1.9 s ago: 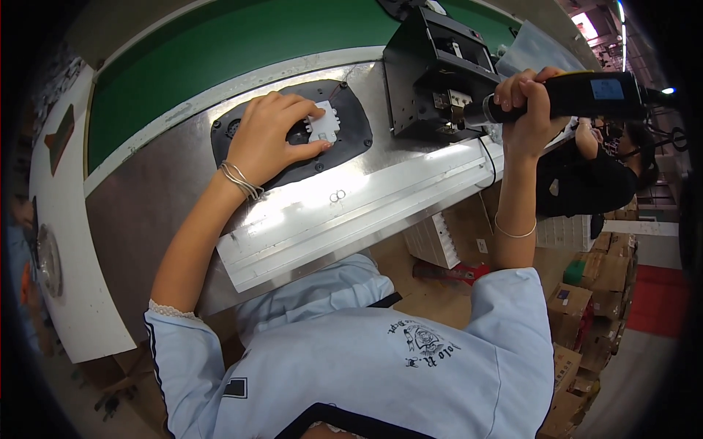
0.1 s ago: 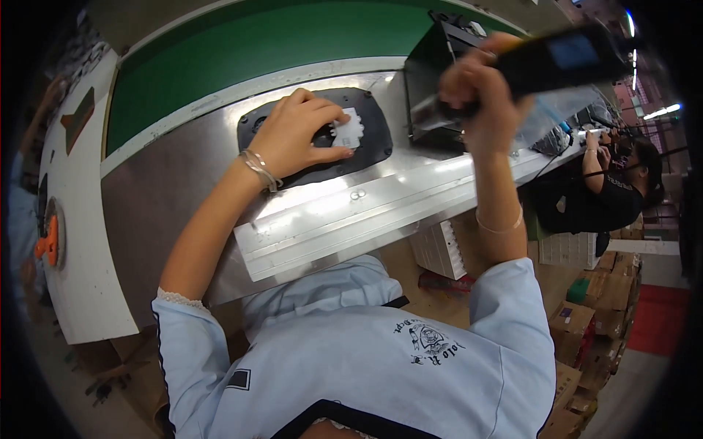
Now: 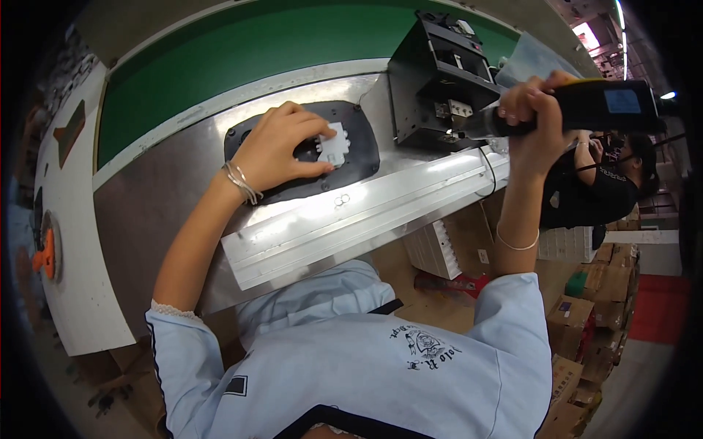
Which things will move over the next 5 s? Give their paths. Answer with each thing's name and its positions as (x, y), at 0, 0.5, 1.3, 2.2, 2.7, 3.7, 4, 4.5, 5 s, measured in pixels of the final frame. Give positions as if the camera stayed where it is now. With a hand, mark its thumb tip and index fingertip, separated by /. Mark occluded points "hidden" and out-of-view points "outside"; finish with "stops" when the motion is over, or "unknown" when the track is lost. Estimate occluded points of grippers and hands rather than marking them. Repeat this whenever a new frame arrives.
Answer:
black and yellow electric screwdriver: (571, 110) (552, 94) (425, 45) (571, 105) (549, 105) (426, 59) (428, 60) (420, 59) (495, 89)
black oval plate with white block: (302, 151) (322, 148) (325, 152) (321, 152) (322, 152) (323, 150) (323, 149) (320, 149) (298, 127)
left hand: (329, 167)/(327, 136) (348, 165)/(347, 133) (359, 166)/(347, 105) (354, 166)/(339, 107) (357, 164)/(340, 108) (361, 163)/(347, 110) (361, 163)/(347, 111) (359, 162)/(344, 109) (329, 135)/(304, 93)
right hand: (536, 89)/(545, 81) (516, 82)/(524, 76) (363, 61)/(377, 42) (540, 87)/(549, 74) (523, 91)/(532, 82) (376, 71)/(386, 46) (377, 71)/(387, 44) (370, 74)/(380, 50) (419, 95)/(441, 76)

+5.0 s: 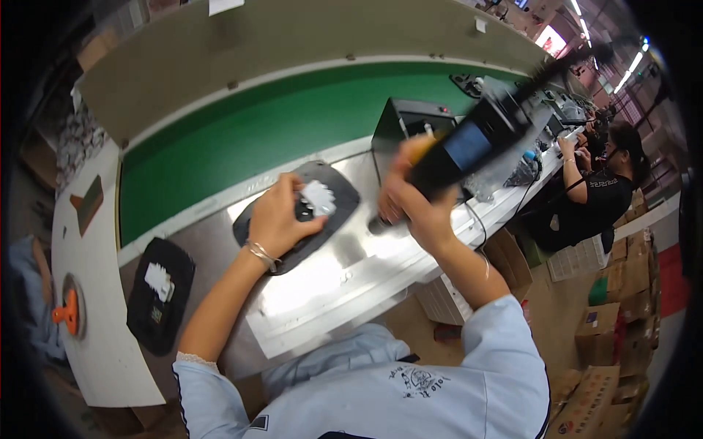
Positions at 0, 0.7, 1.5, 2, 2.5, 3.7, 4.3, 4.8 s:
black and yellow electric screwdriver: (450, 159) (554, 197) (518, 134) (506, 153) (386, 119) (535, 151) (520, 142) (408, 134)
black oval plate with white block: (297, 216) (373, 85) stops
black oval plate with white block: (160, 294) (160, 294) (294, 233) (299, 231) stops
left hand: (325, 218)/(298, 183) (185, 241)/(175, 213) (314, 242)/(318, 202) (326, 239)/(311, 202) (330, 241)/(315, 206) (319, 239)/(309, 205) (325, 240)/(313, 204) (330, 241)/(316, 206)
right hand: (387, 183)/(403, 160) (506, 194)/(519, 176) (480, 138)/(488, 124) (469, 153)/(473, 130) (342, 143)/(349, 122) (484, 146)/(498, 133) (479, 146)/(489, 139) (358, 153)/(368, 131)

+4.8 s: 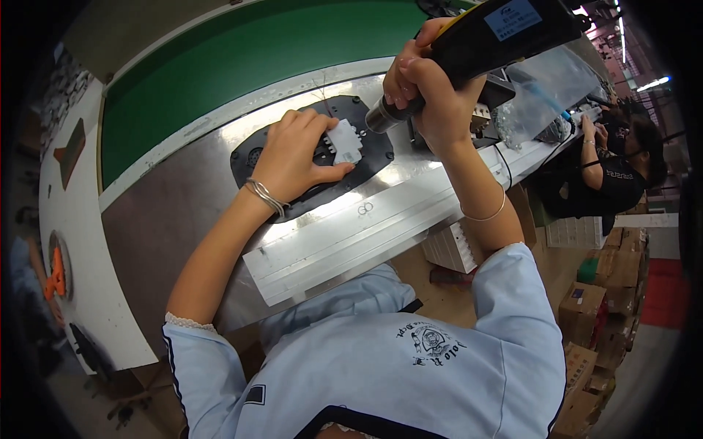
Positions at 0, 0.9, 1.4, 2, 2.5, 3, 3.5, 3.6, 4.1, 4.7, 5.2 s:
black and yellow electric screwdriver: (472, 53) (565, 105) (571, 98) (568, 96) (532, 96) (398, 32) (365, 32) (369, 31) (572, 91) (522, 90) (411, 47)
black oval plate with white block: (313, 157) (320, 163) (337, 160) (334, 158) (304, 165) (296, 165) (298, 164) (300, 165) (312, 164) (305, 164) (301, 164)
right hand: (407, 61)/(422, 39) (518, 89)/(531, 71) (540, 83)/(548, 77) (534, 82)/(543, 77) (484, 84)/(487, 44) (335, 59)/(348, 34) (312, 63)/(322, 49) (321, 57)/(325, 33) (539, 75)/(549, 69) (467, 82)/(474, 45) (345, 77)/(360, 48)

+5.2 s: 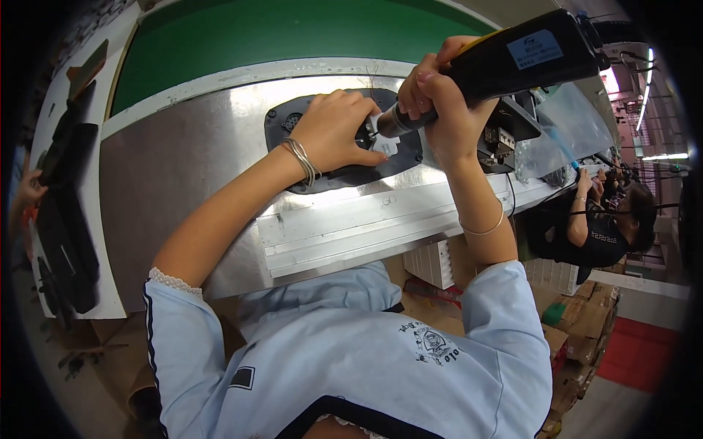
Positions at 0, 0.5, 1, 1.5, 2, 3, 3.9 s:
black and yellow electric screwdriver: (489, 71) (454, 53) (535, 241) (516, 224) (504, 209) (513, 216) (515, 216)
black oval plate with white block: (345, 140) (420, 142) (493, 34) (590, 58) stops
left hand: (382, 159)/(372, 117) (367, 157)/(358, 121) (417, 34)/(406, 3) (340, 48)/(346, 33) (226, 126)/(232, 101) (230, 130)/(236, 111) (231, 126)/(237, 110)
right hand: (423, 74)/(444, 54) (396, 62)/(410, 52) (498, 227)/(513, 218) (476, 222)/(491, 205) (463, 206)/(480, 190) (476, 200)/(490, 194) (475, 200)/(490, 194)

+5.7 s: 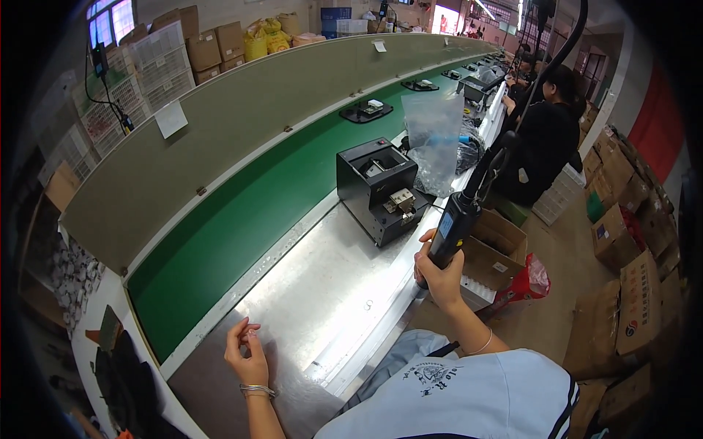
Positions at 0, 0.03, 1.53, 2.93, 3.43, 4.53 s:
black and yellow electric screwdriver: (450, 233) (450, 233) (451, 233) (456, 235) (460, 218) hidden
left hand: (250, 332)/(246, 320) (250, 332)/(246, 320) (250, 331)/(247, 320) (258, 328)/(255, 318) (265, 320)/(259, 310) (266, 314)/(263, 306)
right hand: (418, 256)/(423, 239) (418, 256)/(422, 239) (418, 255)/(423, 238) (426, 248)/(433, 232) (432, 231)/(433, 214) (423, 229)/(429, 210)

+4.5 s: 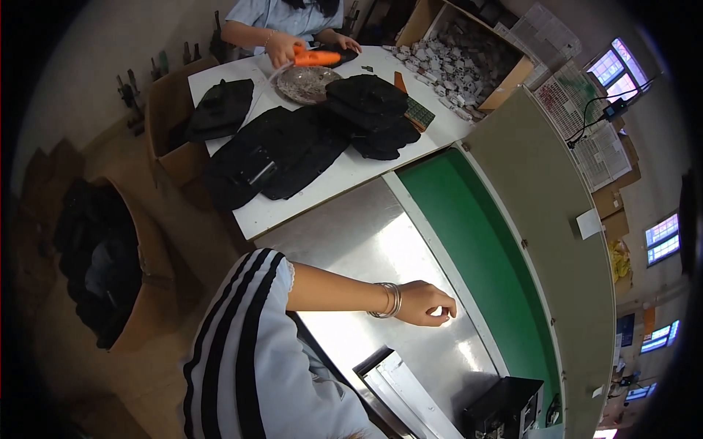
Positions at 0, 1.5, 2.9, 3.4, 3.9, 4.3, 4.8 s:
black and yellow electric screwdriver: hidden hidden hidden hidden hidden (447, 437) outside
plain black plastic plate: (102, 270) (102, 270) (102, 270) (102, 270) (109, 263) (102, 265) (88, 236)
right hand: outside outside/(479, 438) (483, 437)/(492, 438) (491, 422)/(498, 422) unknown

